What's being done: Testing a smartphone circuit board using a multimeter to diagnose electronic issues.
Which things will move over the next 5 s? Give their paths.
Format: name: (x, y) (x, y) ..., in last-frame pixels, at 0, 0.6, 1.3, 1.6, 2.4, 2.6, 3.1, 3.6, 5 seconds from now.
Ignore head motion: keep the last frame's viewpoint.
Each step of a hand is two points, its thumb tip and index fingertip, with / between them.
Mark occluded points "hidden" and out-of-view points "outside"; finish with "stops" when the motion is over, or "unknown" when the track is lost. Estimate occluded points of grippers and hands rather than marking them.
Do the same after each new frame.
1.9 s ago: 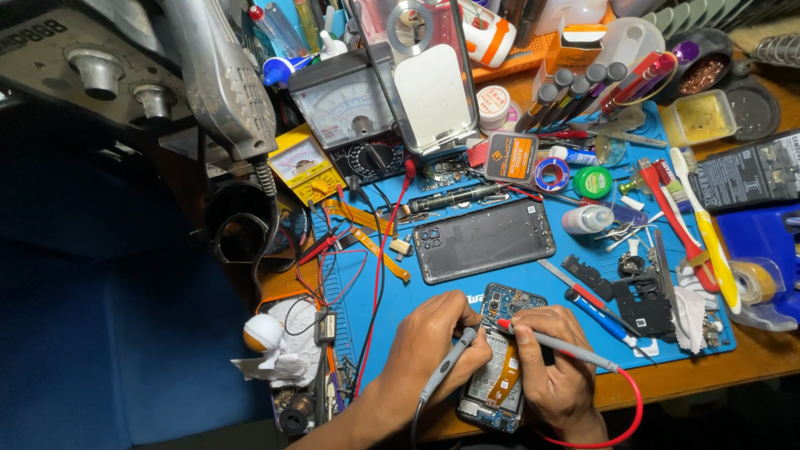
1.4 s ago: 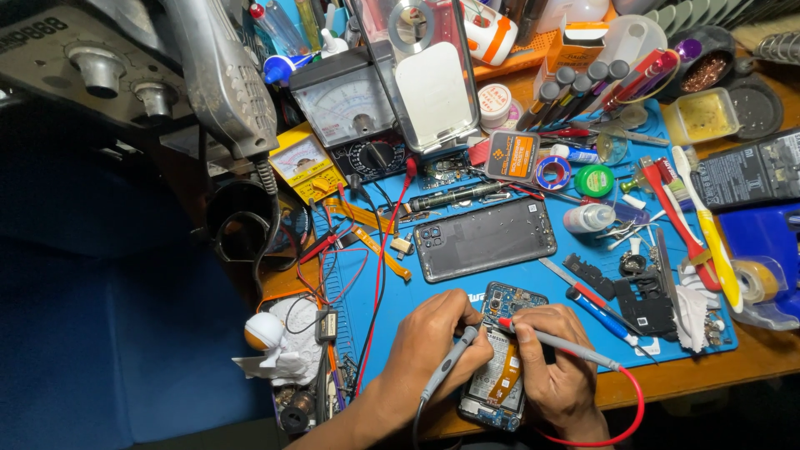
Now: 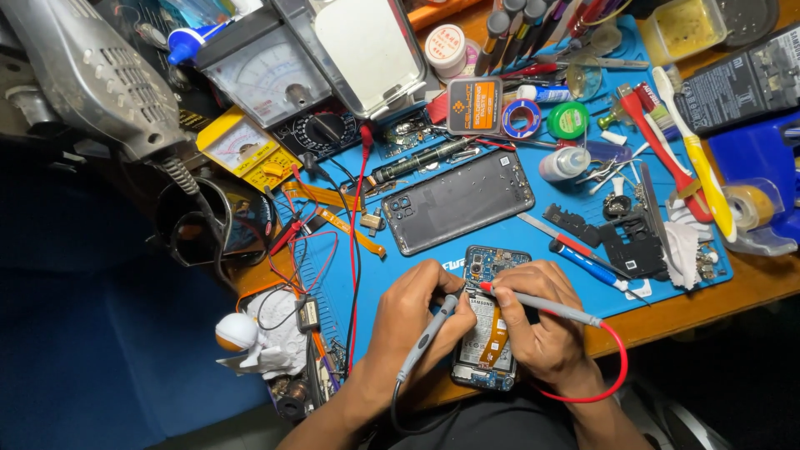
gray test probe with red tip and lead: (542, 305) (542, 304) (541, 304) (541, 304) (541, 305) (540, 305) (626, 314) (603, 308) (594, 310)
right hand: (499, 292)/(496, 287) (500, 292)/(495, 285) (500, 292)/(494, 287) (500, 292)/(494, 288) (500, 292)/(494, 288) (499, 292)/(494, 287) (589, 292)/(584, 279) (563, 288)/(557, 283) (553, 290)/(547, 289)

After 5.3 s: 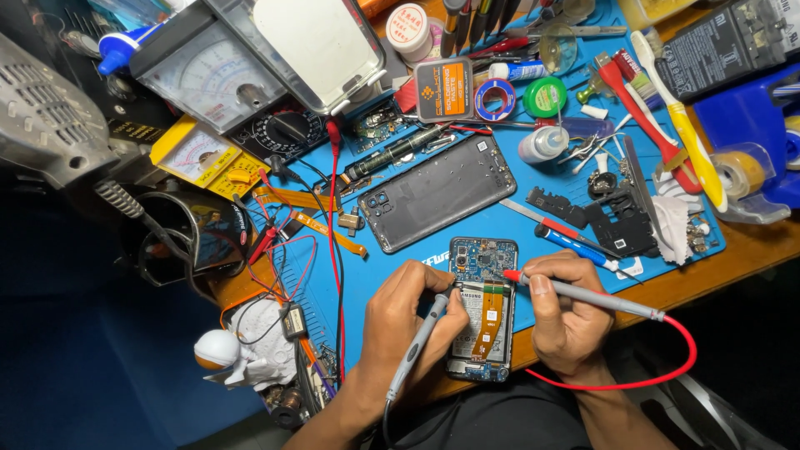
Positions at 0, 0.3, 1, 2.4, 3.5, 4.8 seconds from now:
gray test probe with red tip and lead: (582, 295) (584, 295) (593, 292) (577, 300) (613, 318) (575, 317)
left hand: (453, 294)/(441, 296) (455, 295)/(442, 295) (455, 297)/(443, 298) (457, 295)/(445, 297) (469, 303)/(450, 304) (469, 297)/(452, 294)
right hand: (539, 277)/(533, 276) (539, 278)/(532, 278) (553, 273)/(544, 272) (536, 281)/(527, 274) (574, 288)/(569, 279) (537, 306)/(524, 279)

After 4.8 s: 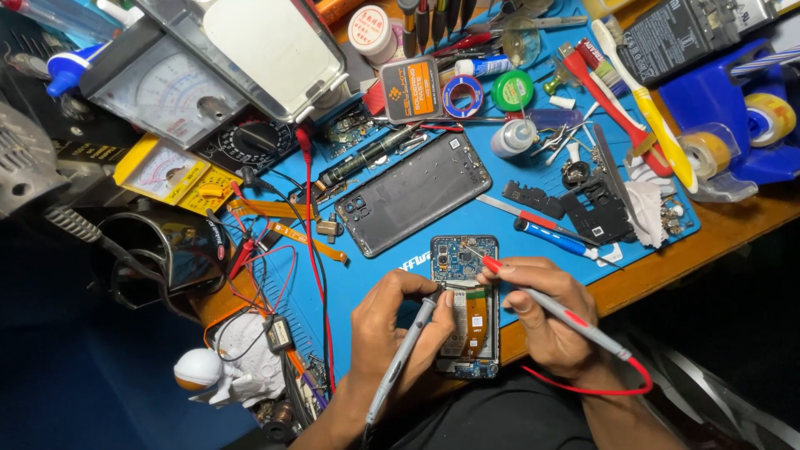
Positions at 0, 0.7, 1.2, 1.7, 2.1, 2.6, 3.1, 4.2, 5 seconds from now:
gray test probe with red tip and lead: (555, 309) (541, 314) (557, 318) (557, 301) (560, 290) (568, 295) (558, 277) (549, 273) (547, 272)
gray test probe with black lead: (402, 357) (400, 354) (402, 355) (405, 345) (402, 345) (406, 345) (409, 344) stops
orange flex ribbon cable with green connector: (476, 325) (476, 325) (495, 335) (490, 329) (488, 324) (475, 318) stops
left hand: (449, 296)/(432, 295) (446, 292)/(429, 290) (450, 294)/(433, 292) (453, 298)/(443, 295) (448, 294)/(434, 293) (452, 300)/(440, 295) (454, 298)/(443, 295) (455, 297)/(444, 295) (459, 298)/(450, 296)
right hand: (517, 300)/(503, 274) (503, 303)/(489, 278) (525, 307)/(511, 281) (512, 284)/(517, 259) (515, 275)/(516, 253) (522, 279)/(516, 261) (514, 267)/(504, 269) (503, 264)/(495, 269) (502, 263)/(494, 268)

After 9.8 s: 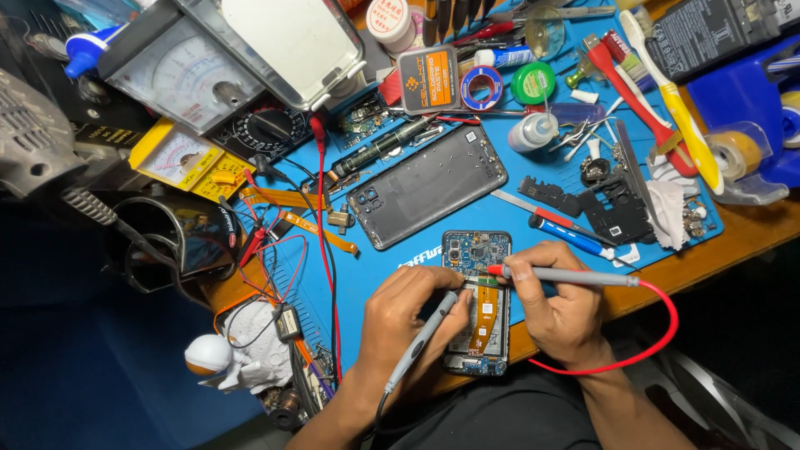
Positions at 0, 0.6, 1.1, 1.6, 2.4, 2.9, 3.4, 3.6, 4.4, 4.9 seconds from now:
gray test probe with red tip and lead: (565, 275) (581, 285) (583, 285) (596, 287) (590, 301) (592, 307) (592, 300) (590, 299) (593, 295) (596, 294)
gray test probe with black lead: (422, 339) (424, 362) (439, 376) (441, 376) (418, 343) (422, 340) (427, 340) (427, 340) (437, 359) (444, 368)
orange flex ribbon cable with green connector: (486, 315) (486, 315) (494, 309) (496, 311) (493, 321) (497, 324) (499, 324) (497, 323) (500, 321) (503, 318)
left hand: (469, 294)/(460, 291) (484, 310)/(472, 307) (495, 328)/(489, 327) (498, 328)/(492, 327) (466, 291)/(453, 284) (471, 291)/(460, 286) (478, 294)/(468, 289) (479, 295)/(466, 292) (492, 315)/(479, 310) (498, 327)/(489, 320)
right hand: (517, 263)/(507, 269) (534, 267)/(528, 255) (540, 265)/(534, 253) (554, 263)/(549, 252) (549, 280)/(544, 264) (551, 280)/(547, 261) (550, 276)/(540, 270) (547, 275)/(536, 272) (549, 270)/(539, 268) (551, 269)/(542, 266)

